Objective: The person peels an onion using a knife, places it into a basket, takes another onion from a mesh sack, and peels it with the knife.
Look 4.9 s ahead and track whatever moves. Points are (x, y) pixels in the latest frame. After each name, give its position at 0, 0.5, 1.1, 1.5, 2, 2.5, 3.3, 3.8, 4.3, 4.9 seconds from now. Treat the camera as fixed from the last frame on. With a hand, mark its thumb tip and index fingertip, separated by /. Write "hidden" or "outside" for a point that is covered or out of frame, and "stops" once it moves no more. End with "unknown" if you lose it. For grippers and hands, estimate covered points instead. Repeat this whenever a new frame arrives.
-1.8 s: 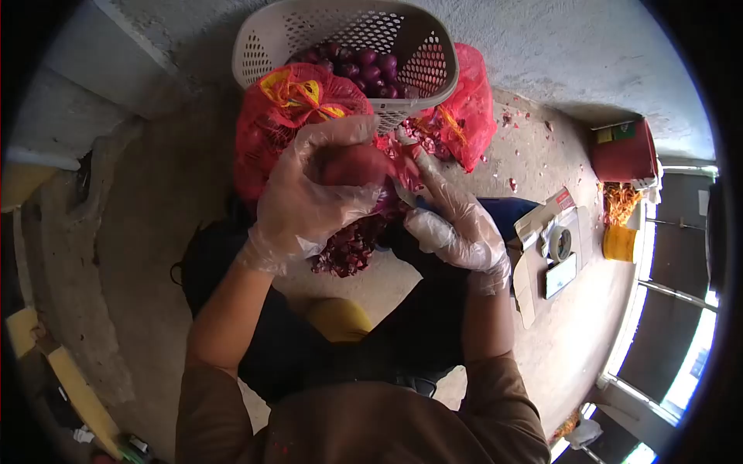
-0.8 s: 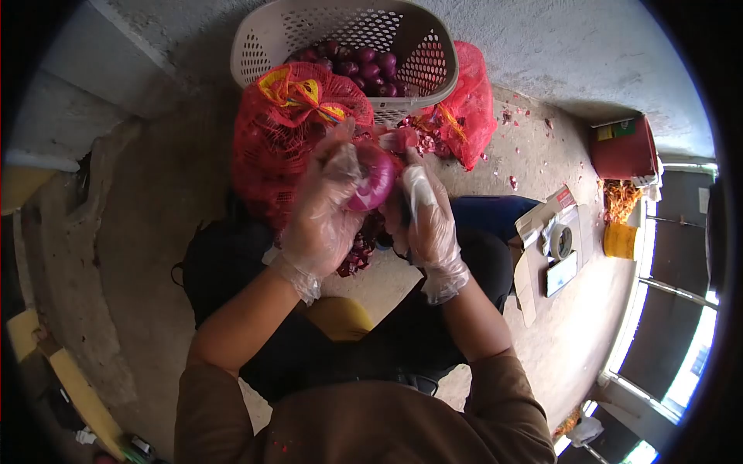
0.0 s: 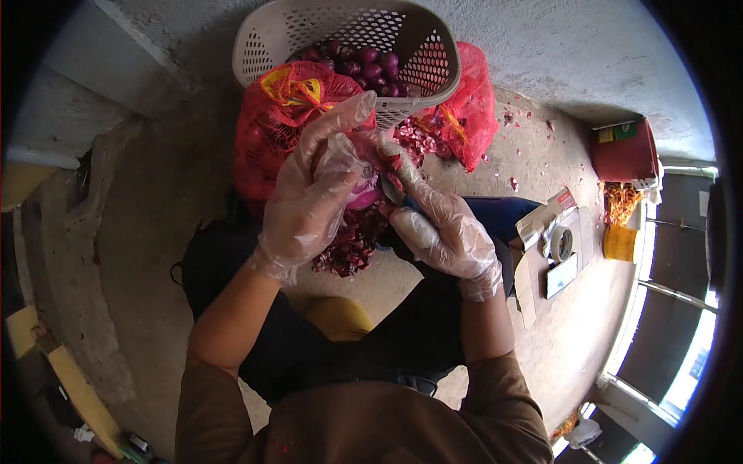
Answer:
blue-handled knife: (401, 197) (404, 175) (453, 185) (416, 192) (396, 200) (404, 178) (408, 198) (415, 196) (421, 194) (411, 169)
left hand: (355, 171)/(355, 110) (353, 170)/(361, 117) (327, 156)/(359, 109) (332, 160)/(351, 113) (358, 177)/(352, 112) (363, 184)/(357, 117) (366, 190)/(354, 112) (359, 182)/(352, 102) (365, 187)/(356, 111) (353, 181)/(365, 112)
right hand: (394, 218)/(397, 143) (400, 197)/(400, 145) (485, 164)/(418, 140) (417, 217)/(405, 147) (393, 224)/(396, 150) (402, 198)/(400, 138) (403, 219)/(403, 147) (414, 189)/(410, 140) (411, 209)/(417, 144) (412, 189)/(403, 139)

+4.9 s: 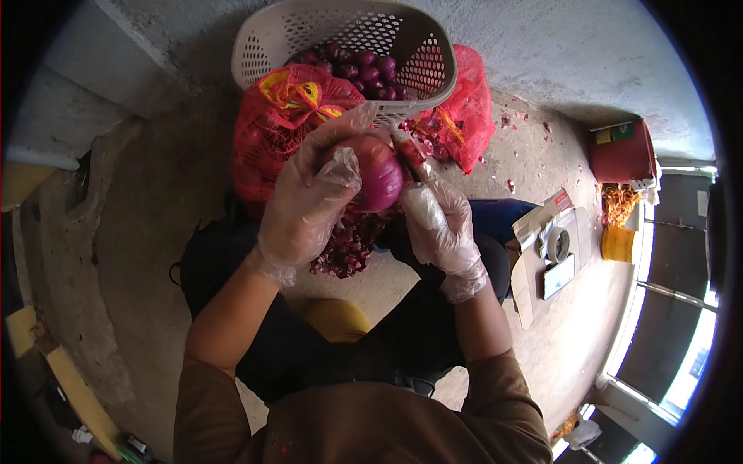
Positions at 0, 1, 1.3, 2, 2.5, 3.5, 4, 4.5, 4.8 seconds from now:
large red onion: (368, 174) (348, 175) (349, 181) (339, 171) (346, 174) (354, 186) (357, 198) stops
blue-handled knife: (407, 171) (401, 185) (413, 178) (440, 163) (412, 211) (415, 219) stops
left hand: (350, 182)/(363, 115) (358, 189)/(342, 114) (326, 189)/(340, 111) (355, 189)/(336, 111) (376, 209)/(361, 121) (383, 227)/(376, 137) (357, 196)/(385, 152) (282, 165)/(396, 154) (268, 158)/(393, 152)
right hand: (409, 190)/(400, 141) (393, 207)/(386, 161) (407, 191)/(399, 144) (429, 180)/(429, 143) (396, 235)/(397, 159) (398, 240)/(397, 164) (402, 244)/(400, 176) (400, 245)/(399, 164) (398, 244)/(401, 161)

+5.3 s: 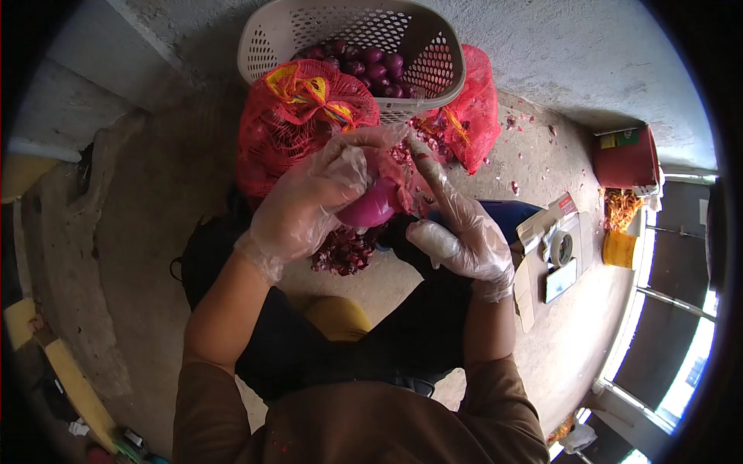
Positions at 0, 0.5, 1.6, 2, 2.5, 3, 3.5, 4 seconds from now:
large red onion: (365, 193) (361, 181) (369, 179) (373, 180) (365, 172) stops
left hand: (356, 175)/(390, 138) (383, 207)/(384, 127) (391, 212)/(390, 131) (388, 207)/(387, 126) (345, 185)/(361, 105) (386, 198)/(365, 103) (349, 197)/(364, 116) (350, 184)/(384, 139)
right hand: (411, 237)/(423, 150) (408, 237)/(407, 165) (412, 225)/(419, 149) (417, 206)/(416, 149) (450, 194)/(443, 134) (411, 207)/(398, 161) (423, 196)/(412, 145) (418, 197)/(413, 153)

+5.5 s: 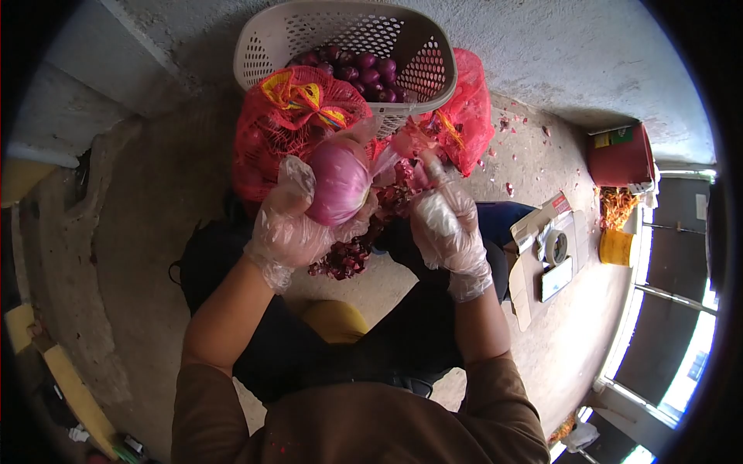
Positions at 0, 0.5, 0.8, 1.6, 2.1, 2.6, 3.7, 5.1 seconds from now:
large red onion: (337, 182) (358, 195) (356, 195) (355, 177) (356, 180) (360, 183) (352, 174) (354, 180)
blue-handled knife: hidden hidden hidden (434, 183) (416, 210) hidden hidden hidden
left hand: (278, 170)/(359, 139) (350, 207)/(370, 138) (329, 194)/(375, 147) (379, 215)/(364, 121) (379, 222)/(377, 130) (375, 224)/(382, 132) (373, 196)/(341, 124) (361, 209)/(369, 130)
right hand: (417, 206)/(412, 150) (389, 228)/(374, 179) (390, 215)/(376, 167) (418, 204)/(414, 158) (396, 229)/(405, 156) (395, 224)/(392, 170) (408, 197)/(400, 146) (409, 206)/(409, 148)

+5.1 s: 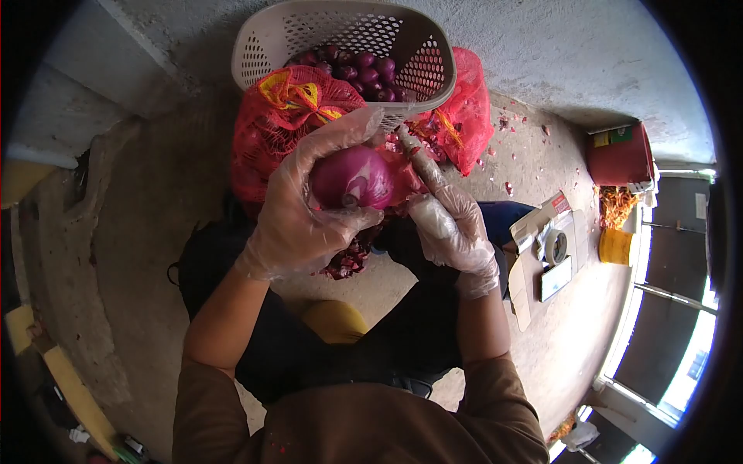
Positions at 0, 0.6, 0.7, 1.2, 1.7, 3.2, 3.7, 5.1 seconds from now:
large red onion: (352, 181) (355, 184) (352, 182) (355, 186) (369, 192) (345, 174) (334, 170) (360, 168)
left hand: (360, 210)/(368, 130) (368, 209)/(353, 128) (357, 206)/(353, 126) (379, 214)/(354, 130) (378, 232)/(362, 165) (322, 181)/(355, 127) (285, 156)/(360, 141) (382, 180)/(361, 131)
right hand: (408, 207)/(408, 148) (383, 233)/(397, 148) (383, 231)/(396, 150) (390, 222)/(400, 146) (415, 197)/(404, 146) (369, 216)/(368, 169) (416, 204)/(404, 184) (400, 222)/(418, 167)

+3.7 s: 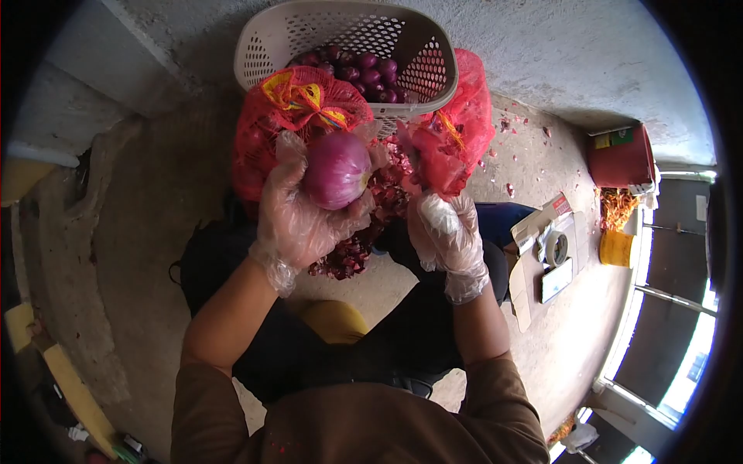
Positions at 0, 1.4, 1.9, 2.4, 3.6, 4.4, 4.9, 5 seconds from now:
large red onion: (337, 171) (362, 169) (386, 193) (377, 188) (346, 154) (334, 150) (358, 168) (356, 165)
blue-handled knife: hidden (407, 208) (413, 215) (412, 207) (404, 201) (408, 192) (404, 198) (409, 194)
left hand: (288, 156)/(363, 142) (384, 181)/(363, 132) (406, 214)/(386, 151) (394, 204)/(375, 142) (358, 155)/(337, 113) (321, 124)/(334, 120) (350, 155)/(359, 133) (347, 154)/(357, 132)
right hand: (418, 205)/(406, 185) (401, 223)/(419, 168) (396, 220)/(417, 169) (407, 220)/(421, 177) (399, 218)/(402, 170) (401, 215)/(411, 155) (401, 215)/(414, 165) (406, 211)/(420, 165)

